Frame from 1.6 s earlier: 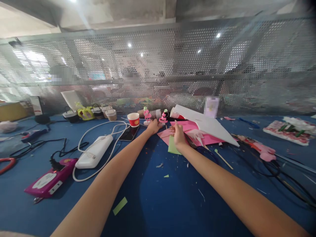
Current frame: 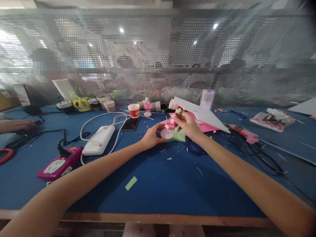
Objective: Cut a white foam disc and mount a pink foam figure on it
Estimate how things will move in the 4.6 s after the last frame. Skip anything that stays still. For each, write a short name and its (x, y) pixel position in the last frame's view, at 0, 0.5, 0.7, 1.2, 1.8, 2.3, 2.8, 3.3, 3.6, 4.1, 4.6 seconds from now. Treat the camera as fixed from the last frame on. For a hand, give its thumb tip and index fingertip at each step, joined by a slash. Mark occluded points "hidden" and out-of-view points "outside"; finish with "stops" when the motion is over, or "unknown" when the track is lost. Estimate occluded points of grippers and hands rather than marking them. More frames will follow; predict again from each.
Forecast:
pink foam figure on a white disc base: (172, 124) (173, 126) (173, 127) (170, 126) (170, 126) (168, 127) (156, 123) stops
left hand: (167, 142)/(166, 127) (169, 143)/(169, 129) (169, 143)/(170, 130) (166, 143)/(167, 131) (167, 137)/(165, 120) (165, 135)/(164, 122) (156, 131)/(155, 122) (157, 133)/(157, 125) (156, 132)/(157, 125) (157, 132)/(158, 126) (156, 131)/(156, 124)
right hand: (173, 117)/(173, 117) (175, 121)/(175, 121) (175, 122)/(175, 122) (173, 124)/(173, 117) (172, 124)/(173, 119) (171, 126)/(171, 119) (168, 141)/(162, 136) (162, 148)/(155, 140) (162, 148)/(155, 140) (161, 148)/(155, 140) (164, 146)/(160, 140)

